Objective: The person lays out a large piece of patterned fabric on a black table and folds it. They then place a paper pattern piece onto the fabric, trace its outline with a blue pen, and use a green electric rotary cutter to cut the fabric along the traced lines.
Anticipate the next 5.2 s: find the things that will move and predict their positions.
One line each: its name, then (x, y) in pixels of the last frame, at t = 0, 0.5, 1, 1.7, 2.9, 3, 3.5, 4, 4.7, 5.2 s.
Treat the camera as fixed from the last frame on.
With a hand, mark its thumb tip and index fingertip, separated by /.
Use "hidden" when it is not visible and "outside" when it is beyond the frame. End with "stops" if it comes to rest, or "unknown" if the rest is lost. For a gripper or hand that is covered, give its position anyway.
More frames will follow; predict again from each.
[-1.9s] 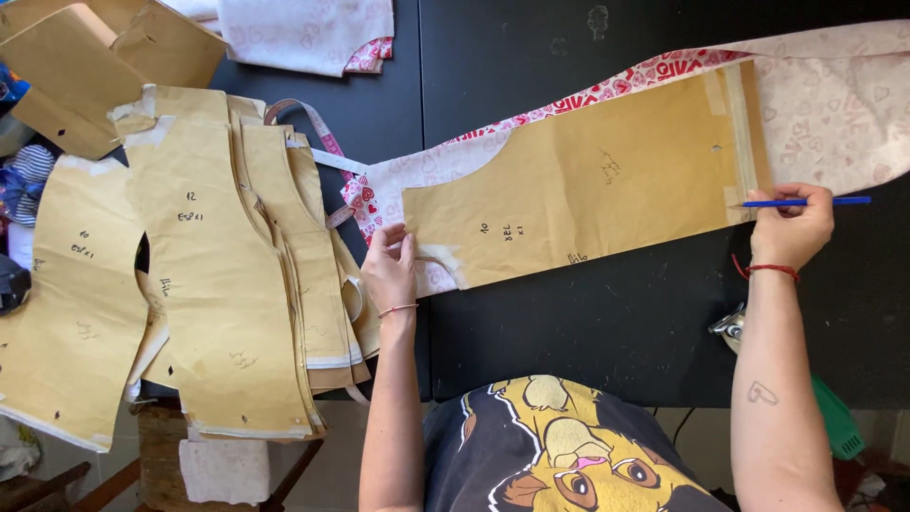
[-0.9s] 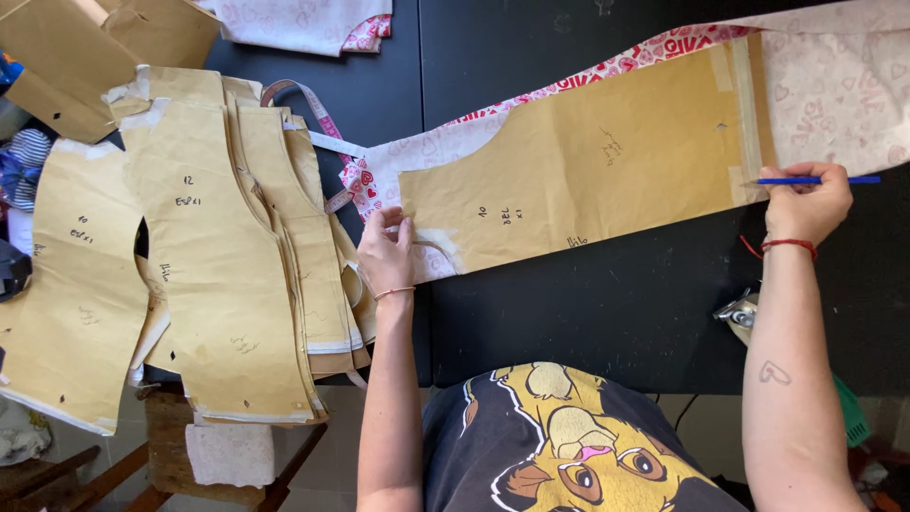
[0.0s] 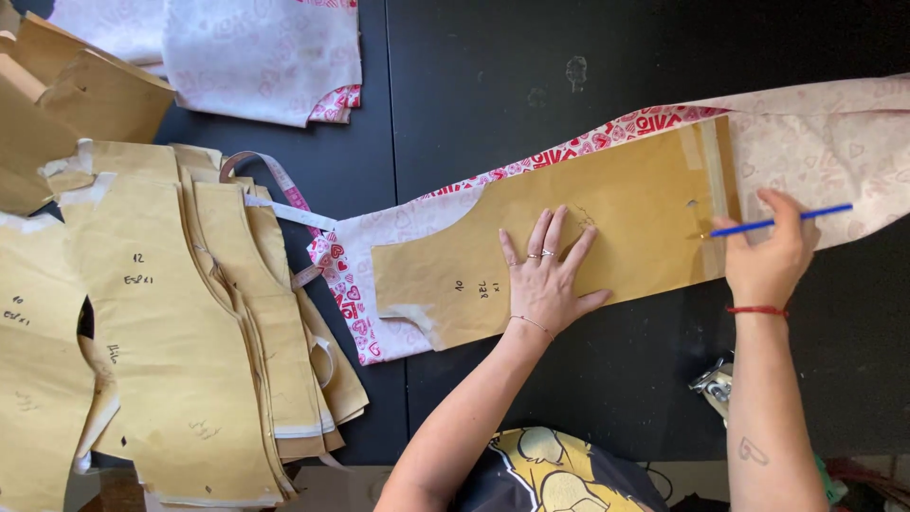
brown paper pattern marked 10 DEL: (562, 232) (557, 240) (557, 240) (556, 236) (548, 246) (548, 243) (539, 241) (548, 237) stops
blue pen: (779, 220) (595, 112) (628, 162) (618, 191) (661, 194) (658, 192) (668, 197) (382, 289) (372, 281) (374, 284)
folded heart-print fabric: (611, 185) (591, 210) (584, 208) (580, 203) (572, 195) stops
left hand: (609, 299)/(594, 229) (610, 288)/(592, 218) (608, 284)/(588, 215) (524, 235)/(497, 181) (453, 319)/(419, 283) (428, 323)/(398, 291) (459, 326)/(445, 299) (454, 339)/(412, 306) (449, 340)/(409, 301) (449, 340)/(419, 311)
right hand: (715, 217)/(755, 194) (586, 142)/(582, 132) (620, 167)/(591, 158) (588, 197)/(596, 165) (651, 190)/(660, 164) (652, 189)/(661, 163) (656, 190)/(661, 166) (375, 295)/(374, 290) (364, 297)/(355, 267) (361, 300)/(359, 299)

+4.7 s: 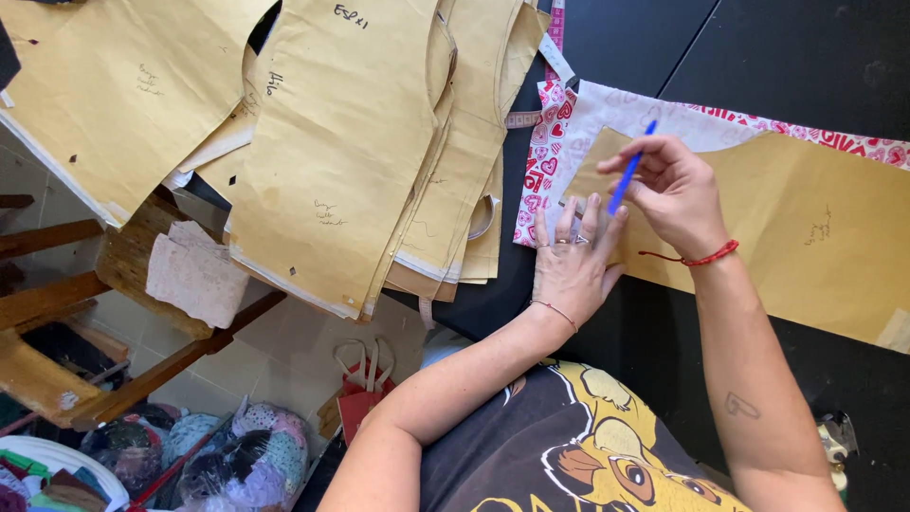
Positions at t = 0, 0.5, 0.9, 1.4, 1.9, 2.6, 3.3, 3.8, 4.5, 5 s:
blue pen: (631, 168) (607, 172) (660, 98) (692, 154) (847, 154) outside outside (625, 244) (656, 300) (680, 304)
left hand: (618, 268)/(623, 210) (616, 267)/(613, 224) (618, 269)/(622, 212) (624, 265)/(623, 211) (628, 264)/(629, 213) (904, 319)/outside (872, 313)/(883, 301) (572, 198)/(580, 203) (567, 197)/(575, 201) (437, 199)/(366, 167)
right hand: (610, 179)/(619, 144) (581, 181)/(575, 179) (625, 109)/(620, 112) (663, 145)/(665, 139) (814, 141)/(814, 136) outside outside (608, 239)/(601, 226) (635, 289)/(626, 277) (660, 292)/(648, 274)

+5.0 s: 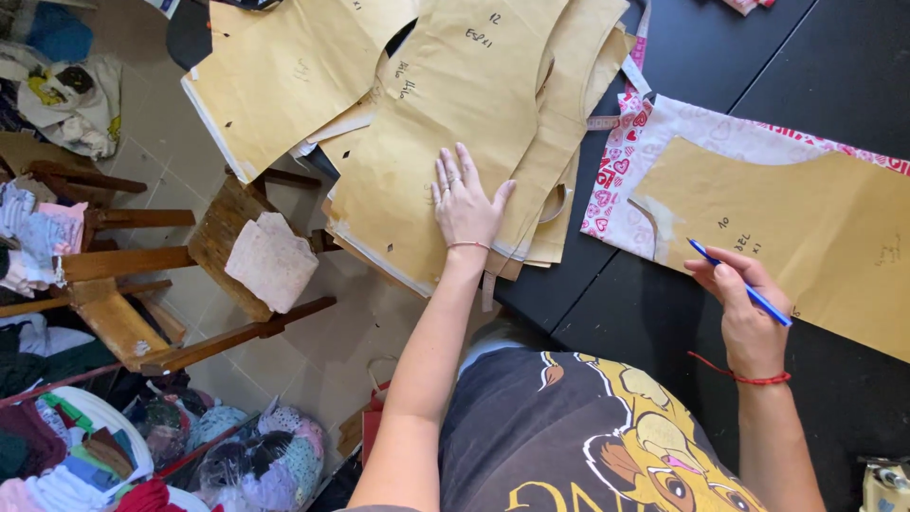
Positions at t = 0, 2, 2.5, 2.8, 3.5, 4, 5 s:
brown paper pattern marked 10 ESP: (299, 68) outside (831, 255) (838, 256) (834, 250) (836, 246) (845, 247)
blue pen: (739, 282) hidden (811, 285) (813, 289) (809, 283) (802, 281) (674, 283)
left hand: (512, 184)/(458, 147) (725, 121)/(762, 122) (629, 199)/(646, 189) (642, 187)/(651, 179) (631, 196)/(655, 181) stops
right hand: (720, 268)/(708, 255) outside (756, 318)/(788, 277) (764, 321)/(790, 281) (767, 317)/(783, 275) (751, 283)/(786, 249) (658, 269)/(652, 264)

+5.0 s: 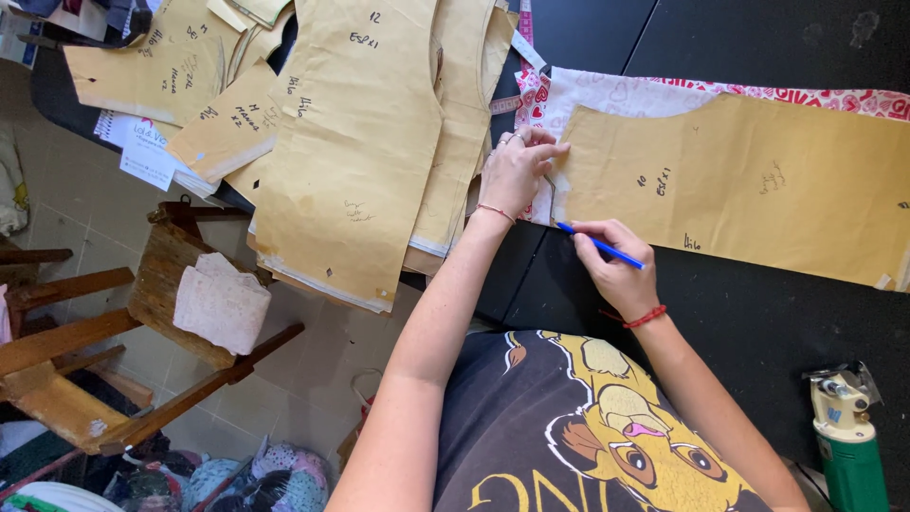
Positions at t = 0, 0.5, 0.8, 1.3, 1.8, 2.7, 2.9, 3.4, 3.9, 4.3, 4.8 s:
brown paper pattern marked 10 DEL: hidden hidden hidden (886, 312) outside hidden hidden hidden hidden hidden hidden
brown paper pattern marked 10 ESP: (735, 181) (773, 195) (866, 231) outside outside outside outside hidden hidden hidden hidden
blue pen: (599, 245) (737, 333) (736, 322) (742, 322) stops
green electric rotary cutter: (850, 448) (850, 448) (850, 448) (850, 448) (850, 448) (850, 448) (850, 448) (850, 448) (851, 433) outside outside
left hand: (549, 164)/(563, 154) (601, 182)/(563, 181) (647, 253)/(712, 234) (600, 333)/(614, 330) (698, 387)/(716, 393) outside outside outside (843, 452)/(866, 451) (874, 333)/outside (907, 321)/outside
right hand: (578, 236)/(572, 231) (711, 330)/(735, 365) (752, 312)/(754, 310) outside outside outside outside outside (843, 467)/outside outside outside

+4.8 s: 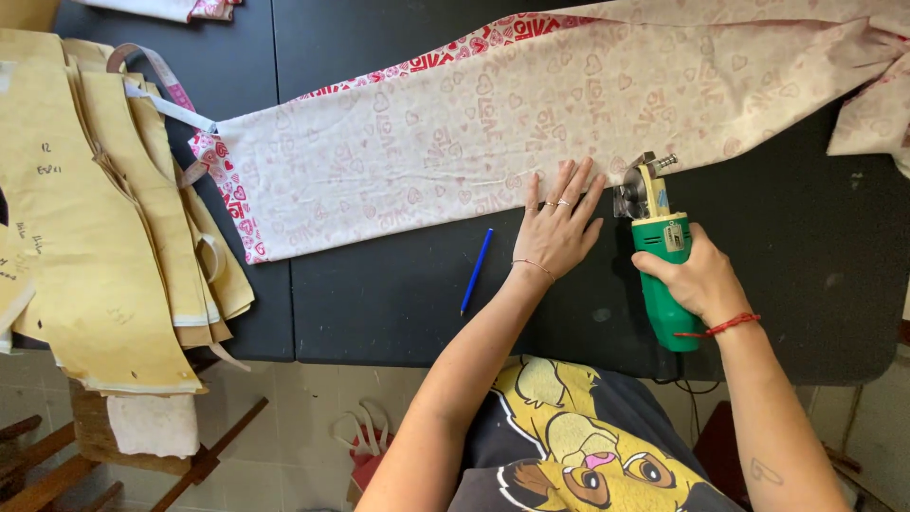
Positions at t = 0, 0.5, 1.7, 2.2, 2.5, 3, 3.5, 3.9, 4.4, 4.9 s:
green electric rotary cutter: (661, 259) (660, 229) (671, 87) (682, 130) (690, 162) (707, 230) (747, 295) (711, 297) (495, 319) (315, 323)
left hand: (600, 219)/(604, 176) (598, 217)/(603, 177) (605, 224)/(603, 187) (609, 226)/(610, 189) (612, 228)/(615, 191) (594, 217)/(600, 188) (557, 421)/(557, 409) (382, 346)/(379, 330) (284, 287)/(254, 261) (237, 271)/(234, 257)
right hand: (628, 258)/(669, 242) (632, 227)/(661, 211) (638, 60)/(646, 71) unknown

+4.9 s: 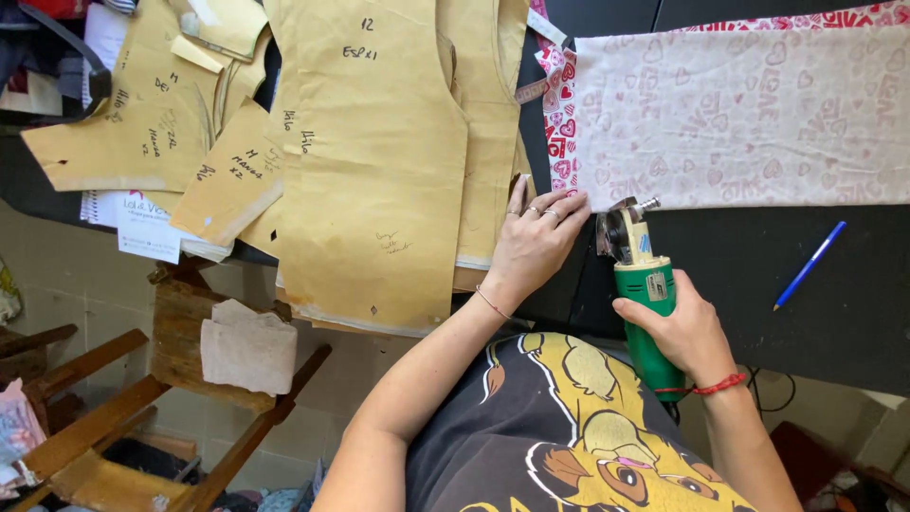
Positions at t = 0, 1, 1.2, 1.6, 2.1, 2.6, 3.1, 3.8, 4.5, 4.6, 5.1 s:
green electric rotary cutter: (644, 296) (640, 264) (646, 250) (649, 217) (607, 244) (608, 173) (629, 105) (820, 323) (774, 321) (775, 316) (881, 325)
heart-print fabric scrap strip: hidden hidden hidden hidden (550, 117) (548, 114) (534, 117) (550, 100) (383, 369) (350, 355) hidden
left hand: (578, 223)/(589, 207) (564, 220)/(574, 214) (563, 216)/(571, 215) (564, 185)/(568, 189) (547, 185)/(549, 185) (532, 196)/(539, 187) (518, 199)/(527, 193) (590, 124)/(597, 109) (392, 374)/(382, 364) (381, 363)/(350, 347) (580, 265)/(585, 235)
right hand: (614, 303)/(650, 286) (607, 267)/(645, 254) (613, 253)/(645, 237) (619, 234)/(639, 197) (572, 233)/(615, 235) (571, 156)/(614, 166) (603, 99)/(621, 97) (782, 336)/(810, 301) (778, 291)/(759, 285) (777, 290)/(758, 285) (840, 322)/(888, 327)

